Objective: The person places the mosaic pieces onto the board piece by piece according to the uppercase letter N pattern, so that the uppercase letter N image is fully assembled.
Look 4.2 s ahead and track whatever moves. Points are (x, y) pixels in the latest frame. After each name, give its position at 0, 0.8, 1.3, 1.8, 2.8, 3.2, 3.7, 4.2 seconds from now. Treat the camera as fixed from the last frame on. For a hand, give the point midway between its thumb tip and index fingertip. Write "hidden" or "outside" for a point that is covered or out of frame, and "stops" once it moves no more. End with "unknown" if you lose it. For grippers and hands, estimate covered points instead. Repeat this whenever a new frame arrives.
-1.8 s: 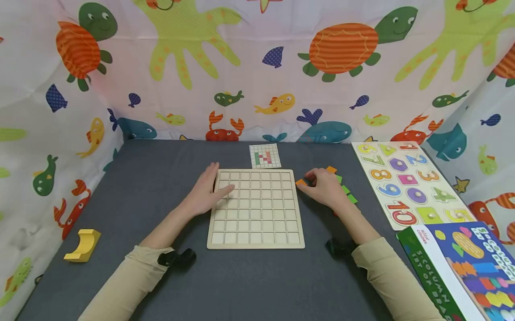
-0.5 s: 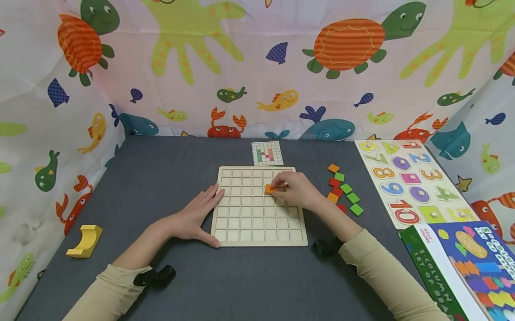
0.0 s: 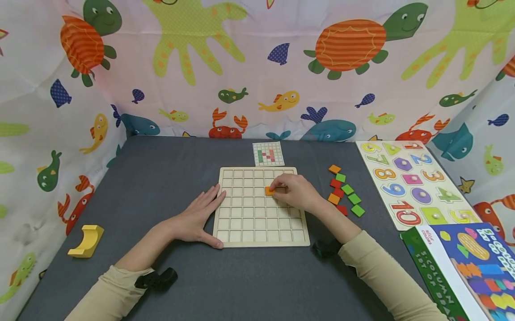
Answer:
orange square tile: (335, 169) (333, 169) (330, 168) (280, 187) (271, 201) stops
orange square tile: (334, 199) (334, 199) (334, 199) (334, 199) (334, 199) (331, 199) (328, 199) (314, 196)
right hand: (273, 193) (332, 168) (332, 170) (286, 188) (280, 197) (321, 194) (328, 198) (316, 197)

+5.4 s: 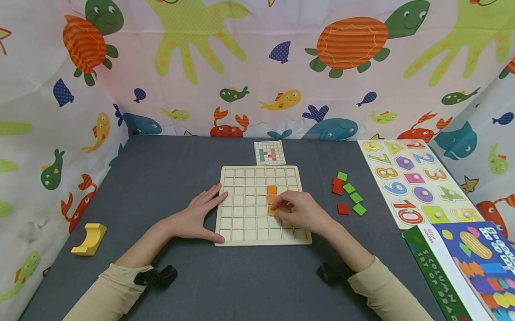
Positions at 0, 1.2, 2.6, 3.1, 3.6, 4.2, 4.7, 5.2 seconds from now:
red square tile: (337, 190) (329, 192) (274, 221) stops
red square tile: (343, 210) (343, 210) (343, 210) (343, 210) (342, 207) (326, 206) (290, 206) (262, 209)
right hand: (277, 210) (329, 192) (276, 222) (280, 219) (333, 207) (326, 205) (291, 207) (265, 212)

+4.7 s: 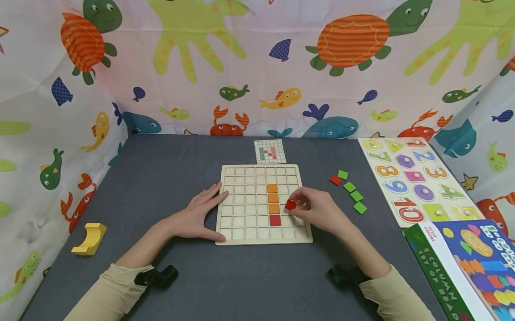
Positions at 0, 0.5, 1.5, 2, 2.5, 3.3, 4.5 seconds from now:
red square tile: (291, 205) (263, 208) stops
red square tile: (336, 180) (336, 180) (336, 180) (335, 179) (334, 179) (278, 189) (250, 200)
right hand: (292, 206) (266, 211) (296, 186) (337, 180) (336, 181) (282, 190) (260, 195)

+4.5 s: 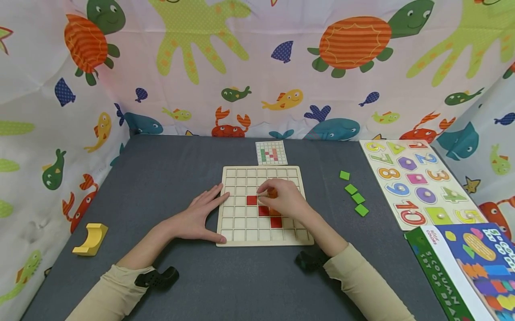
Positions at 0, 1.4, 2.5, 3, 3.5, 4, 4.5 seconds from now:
green square tile: (344, 176) (344, 175) (294, 175) (256, 186) (241, 190) stops
right hand: (261, 196) (343, 176) (296, 175) (259, 187) (245, 191) (248, 190) (287, 184)

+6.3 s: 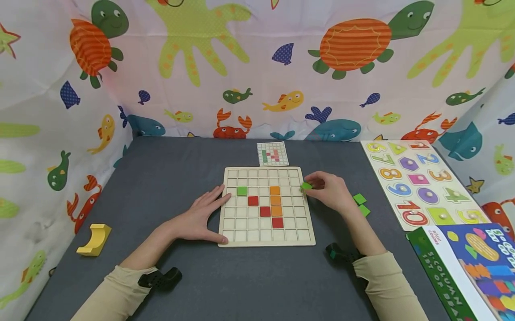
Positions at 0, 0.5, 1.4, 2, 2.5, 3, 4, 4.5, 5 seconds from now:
green square tile: (307, 186) (270, 193) (242, 200) stops
green square tile: (360, 199) (360, 199) (360, 199) (360, 199) (360, 199) (360, 199) (356, 195) (340, 191) (337, 191)
right hand: (306, 185) (270, 192) (242, 201) (282, 192) (254, 202) (270, 197) (350, 192) (341, 191) (337, 191)

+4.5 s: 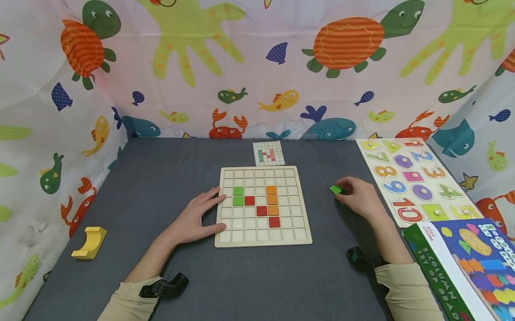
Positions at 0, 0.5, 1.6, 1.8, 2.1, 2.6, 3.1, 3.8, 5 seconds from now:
green square tile: (336, 189) (333, 190) (258, 204) (247, 211) (240, 212) stops
green square tile: (358, 208) (358, 208) (358, 208) (358, 208) (358, 208) (358, 208) (358, 208) (358, 208) (337, 200)
right hand: (337, 190) (333, 189) (260, 205) (249, 212) (243, 213) (241, 213) (242, 212) (308, 196) (337, 199)

